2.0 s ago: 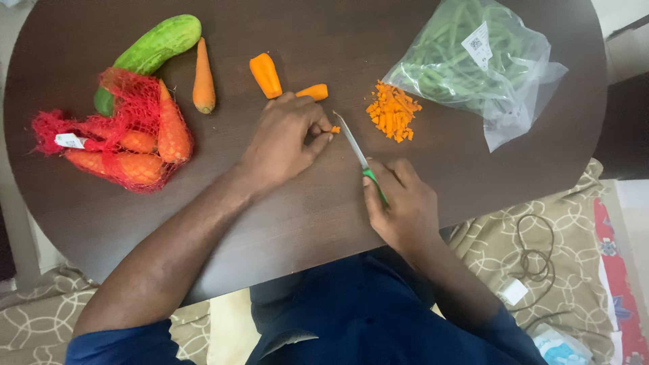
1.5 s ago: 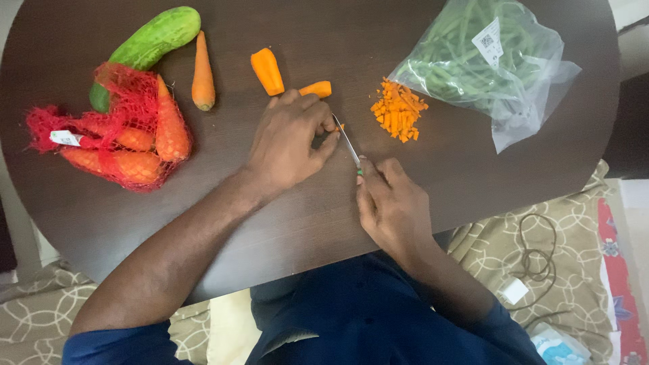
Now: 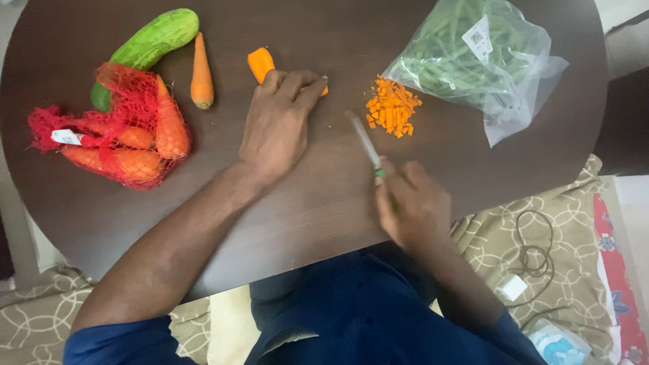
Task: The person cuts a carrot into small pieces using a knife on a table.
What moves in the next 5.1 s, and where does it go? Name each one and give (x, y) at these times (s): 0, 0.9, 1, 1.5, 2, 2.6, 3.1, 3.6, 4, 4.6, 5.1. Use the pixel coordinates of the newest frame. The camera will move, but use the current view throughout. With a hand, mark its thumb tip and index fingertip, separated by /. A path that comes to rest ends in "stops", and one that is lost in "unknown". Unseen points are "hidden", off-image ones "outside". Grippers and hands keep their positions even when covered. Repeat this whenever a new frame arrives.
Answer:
green-handled knife: (374, 159) (370, 154) (369, 154) (366, 159) (369, 145) (356, 147) (360, 156) (373, 161) (378, 165) (374, 162) (363, 145)
narrow carrot wedge: (321, 88) (320, 111) (319, 110) (315, 110) (315, 110) (329, 123) stops
left hand: (298, 106)/(321, 80) (301, 108)/(324, 85) (302, 105)/(325, 85) (375, 313)/(416, 295) (461, 300)/(488, 273) (312, 138)/(324, 94) (329, 139)/(318, 106) stops
right hand: (379, 178)/(381, 159) (374, 171)/(376, 154) (375, 173)/(375, 153) (377, 175)/(375, 159) (374, 172)/(373, 155) (362, 165)/(363, 145) (367, 173)/(365, 156) (384, 175)/(379, 157) (391, 184)/(382, 165) (379, 179)/(382, 167) (369, 165)/(371, 142)

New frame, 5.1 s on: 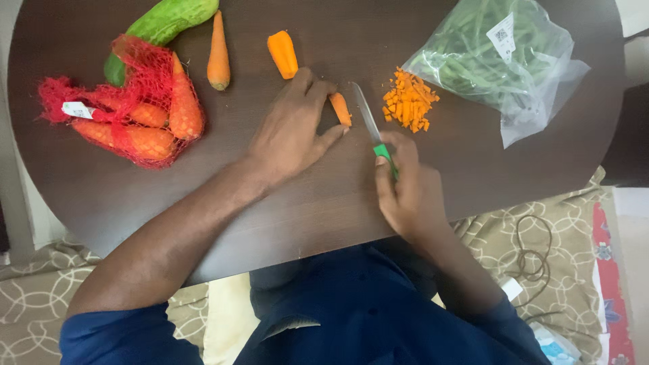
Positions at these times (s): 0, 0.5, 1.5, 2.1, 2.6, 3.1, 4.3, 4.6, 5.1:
green-handled knife: (375, 138) (355, 129) (351, 127) (351, 127) (349, 124) (352, 132) (393, 175) stops
narrow carrot wedge: (341, 109) (338, 108) (336, 107) (338, 110) (338, 108) (335, 105) (321, 106) (312, 104) (296, 99)
left hand: (343, 132)/(330, 91) (339, 129)/(328, 97) (337, 126)/(327, 98) (336, 130)/(331, 101) (335, 128)/(331, 98) (334, 124)/(327, 95) (324, 125)/(302, 94) (318, 129)/(316, 101) (312, 118)/(327, 93)
right hand: (380, 159)/(384, 136) (361, 150)/(362, 123) (355, 155)/(360, 130) (355, 156)/(361, 131) (356, 156)/(359, 128) (359, 162)/(362, 134) (397, 194)/(390, 172) stops

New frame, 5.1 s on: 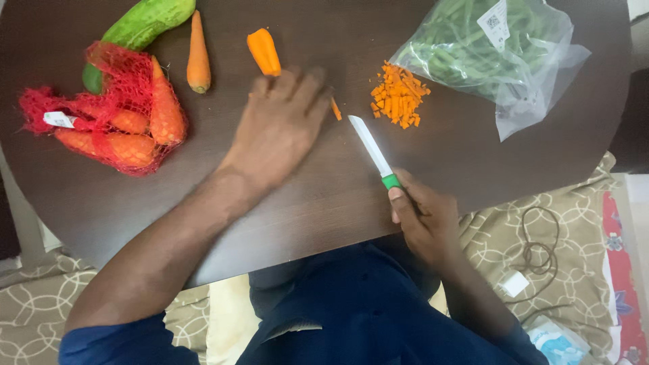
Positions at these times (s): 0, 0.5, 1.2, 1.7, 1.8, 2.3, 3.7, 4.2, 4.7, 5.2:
green-handled knife: (385, 171) (384, 154) (364, 140) (362, 139) (363, 139) (358, 135) (363, 137) (352, 126) (361, 139) (356, 138)
narrow carrot wedge: (283, 97) (265, 91) stops
thin carrot strip: (335, 106) (337, 112) (344, 114) (345, 114) (346, 114) hidden (344, 113) stops
left hand: (301, 117)/(315, 91) (334, 120)/(328, 112) (340, 119)/(333, 111) (338, 120)/(335, 115) stops
right hand: (394, 190)/(387, 167) (388, 176)/(387, 155) (369, 158)/(373, 146) (367, 158)/(366, 137) (366, 159)/(367, 136) (359, 153)/(362, 134) (366, 156)/(367, 136) (356, 146)/(357, 127) (364, 158)/(365, 138) (359, 158)/(359, 144)

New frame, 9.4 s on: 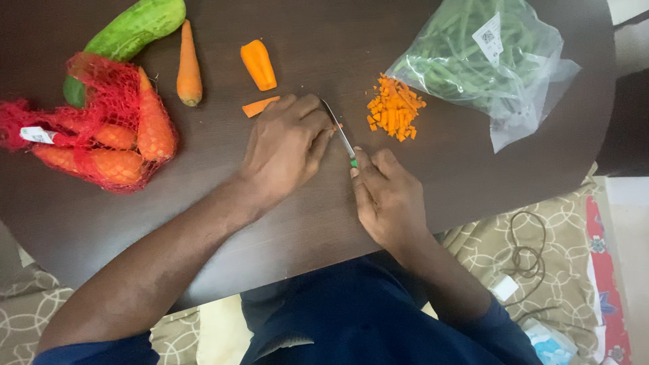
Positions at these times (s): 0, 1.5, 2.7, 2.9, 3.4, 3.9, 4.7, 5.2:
left hand: (328, 132)/(328, 129) (320, 138)/(318, 136) stops

